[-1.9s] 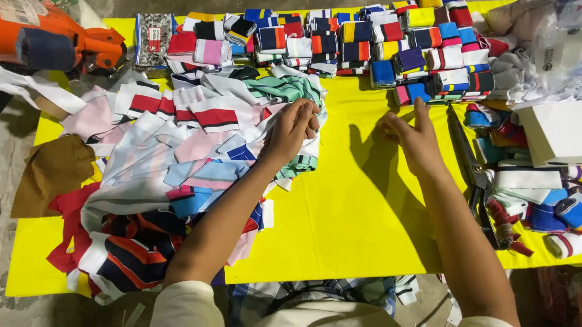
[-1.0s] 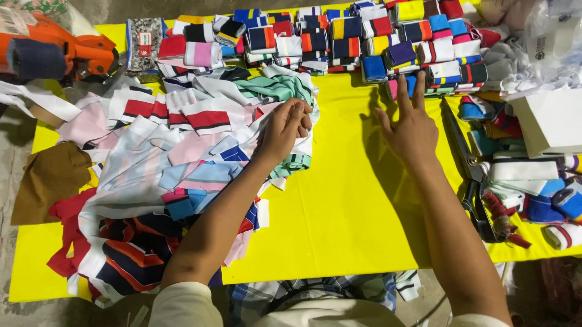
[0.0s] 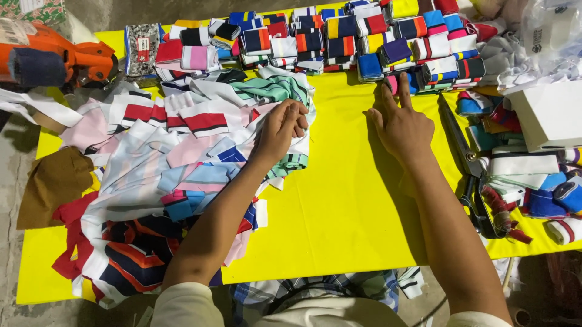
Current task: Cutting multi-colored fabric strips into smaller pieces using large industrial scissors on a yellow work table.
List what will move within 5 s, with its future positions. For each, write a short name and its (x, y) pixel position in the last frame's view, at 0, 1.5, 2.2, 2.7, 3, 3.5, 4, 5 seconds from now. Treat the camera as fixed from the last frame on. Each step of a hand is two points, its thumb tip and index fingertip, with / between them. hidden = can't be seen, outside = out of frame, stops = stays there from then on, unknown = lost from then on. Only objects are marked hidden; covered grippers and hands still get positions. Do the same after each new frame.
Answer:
white fabric strip with red and black stripes: (176, 118) (207, 112) (236, 130) (282, 126) (285, 122) (289, 120) (307, 108) (345, 154)
left hand: (294, 105)/(305, 114) (209, 113)/(210, 109) (317, 169)/(321, 138) (244, 131)/(234, 123) (247, 128)/(247, 100) (243, 130)/(246, 108) (249, 109)/(246, 101) (320, 149)/(328, 160)
right hand: (369, 109)/(380, 87) (372, 109)/(387, 82) (344, 147)/(344, 139) (405, 106)/(405, 101) (418, 107)/(414, 98) (431, 100)/(430, 92) (438, 92)/(442, 92) (357, 147)/(350, 119)

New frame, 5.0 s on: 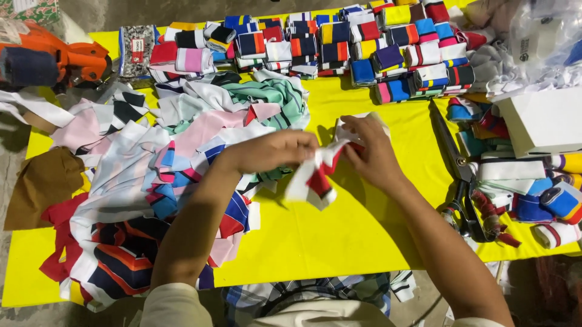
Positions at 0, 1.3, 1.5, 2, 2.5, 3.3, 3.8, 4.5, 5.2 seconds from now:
white fabric strip with red and black stripes: (335, 154) (333, 128) (336, 135) (340, 129) (340, 126) (346, 137) stops
large black scissors with cloth-wrapped handles: (466, 174) (466, 174) (466, 174) (466, 174) (466, 174) (466, 174) (459, 170) (443, 189) (397, 179)
left hand: (310, 149)/(318, 160) (310, 131)/(300, 106) (319, 145)/(325, 112) (328, 144)/(329, 144) (312, 127)/(318, 132) (302, 113)/(296, 107) (302, 113)/(297, 106) (295, 109)/(299, 107) (289, 112)/(284, 104)
right hand: (348, 148)/(341, 120) (327, 151)/(324, 153) (338, 144)/(332, 145) (343, 134)/(344, 133) (335, 135)/(337, 140) (432, 164)/(463, 161) (452, 194)/(477, 173) (462, 228)/(462, 205) (410, 110)/(411, 109)

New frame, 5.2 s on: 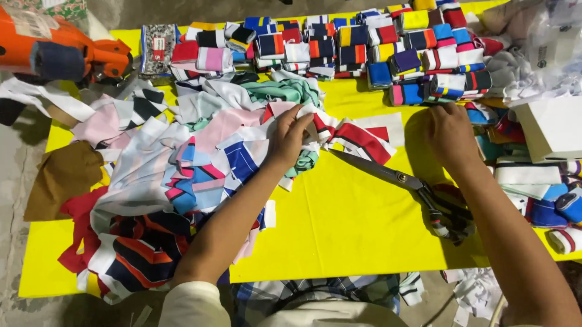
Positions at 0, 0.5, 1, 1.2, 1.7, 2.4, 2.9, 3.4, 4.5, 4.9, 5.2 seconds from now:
white fabric strip with red and black stripes: (362, 140) (361, 140) (359, 139) (359, 139) (332, 128) (332, 134) (335, 133) (337, 133) (305, 115) (248, 142) (248, 142)
large black scissors with cloth-wrapped handles: (411, 183) (411, 183) (409, 182) (407, 183) (413, 163) (320, 159) (320, 163) (312, 150) (312, 160) (328, 145) (369, 117)
left hand: (309, 113)/(303, 106) (310, 114)/(304, 105) (299, 103)/(292, 92) (293, 101)/(284, 91) (233, 72)/(238, 70) (243, 77)/(239, 69) (266, 86)/(256, 58) (270, 94)/(244, 35) (196, 67)/(151, 26) unknown
right hand: (426, 115)/(427, 114) (429, 109)/(433, 108) (444, 215)/(431, 190) (442, 225)/(425, 182) (446, 207)/(430, 175) (344, 195)/(331, 211) (338, 211)/(319, 189) (319, 189)/(311, 159) (332, 201)/(317, 178) (349, 189)/(325, 158) (365, 166)/(355, 128)

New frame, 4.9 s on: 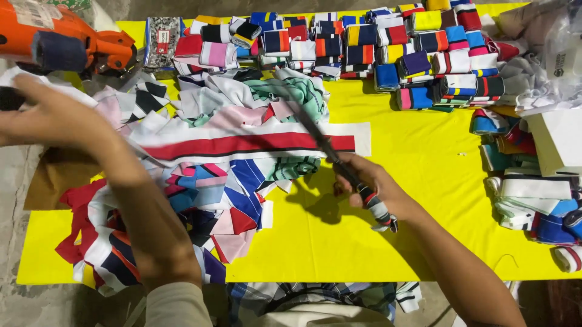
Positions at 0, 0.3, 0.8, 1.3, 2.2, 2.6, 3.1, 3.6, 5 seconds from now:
white fabric strip with red and black stripes: (250, 144) (250, 144) (248, 147) (250, 135) (247, 134) (236, 135) (237, 135) (243, 135) (241, 148)
large black scissors with cloth-wrapped handles: (329, 150) (373, 122) (376, 118) (342, 144) (323, 150) (324, 154) (323, 156) (324, 156) (328, 151)
right hand: (348, 199)/(326, 163) (366, 174)/(358, 134) (365, 167)/(365, 129) (345, 184)/(336, 155) (335, 196)/(325, 163) (337, 199)/(325, 167) (338, 200)/(325, 168) (339, 200)/(326, 166) (344, 199)/(327, 167)

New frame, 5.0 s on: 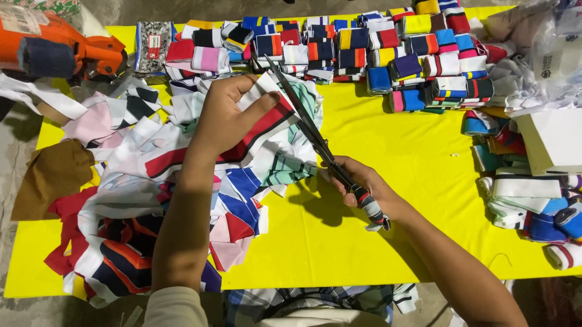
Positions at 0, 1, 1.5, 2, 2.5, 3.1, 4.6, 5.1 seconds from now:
left hand: (279, 94)/(273, 106) (281, 90)/(273, 107) (276, 93)/(268, 107) (278, 93)/(271, 109) (277, 96)/(273, 107) (280, 102)/(280, 101) (288, 107)/(284, 106) (283, 106)/(281, 108)
right hand: (340, 199)/(323, 168) (334, 201)/(323, 170) (336, 201)/(322, 170) (332, 201)/(323, 170) (333, 203)/(323, 170) (331, 204)/(320, 169) stops

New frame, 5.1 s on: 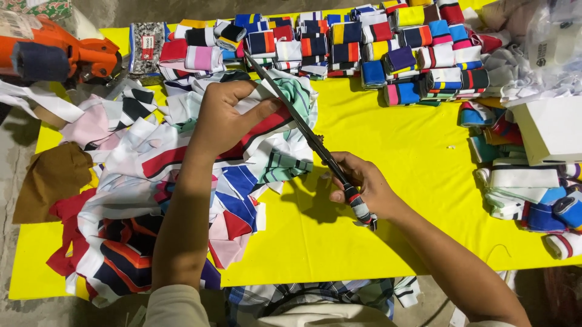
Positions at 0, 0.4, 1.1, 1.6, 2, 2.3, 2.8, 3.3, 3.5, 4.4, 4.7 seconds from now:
white fabric strip with red and black stripes: (232, 150) (233, 149) (232, 149) (232, 150) (232, 150) (219, 147) (216, 157) (273, 150) (306, 125) (309, 118) (281, 129)
large black scissors with cloth-wrapped handles: (318, 148) (320, 149) (319, 149) (319, 148) (318, 146) (319, 147) (310, 159) (319, 171) stops
left hand: (279, 100)/(276, 103) (286, 104)/(284, 102) (280, 108)/(277, 112) (283, 109)/(279, 112) (277, 108)/(276, 112) (257, 98)/(256, 102) (271, 129)/(270, 126) (305, 165)/(290, 138) (310, 168)/(290, 149) (249, 109)/(322, 115) (215, 55)/(232, 47)
right hand: (327, 196)/(321, 162) (327, 196)/(318, 162) (325, 196)/(320, 163) (326, 194)/(321, 163) (327, 194)/(322, 160) (327, 192)/(326, 154) (335, 173)/(335, 146) (317, 137)/(306, 144) (372, 92)/(361, 96) (341, 136)/(341, 145) (361, 190)/(353, 195)

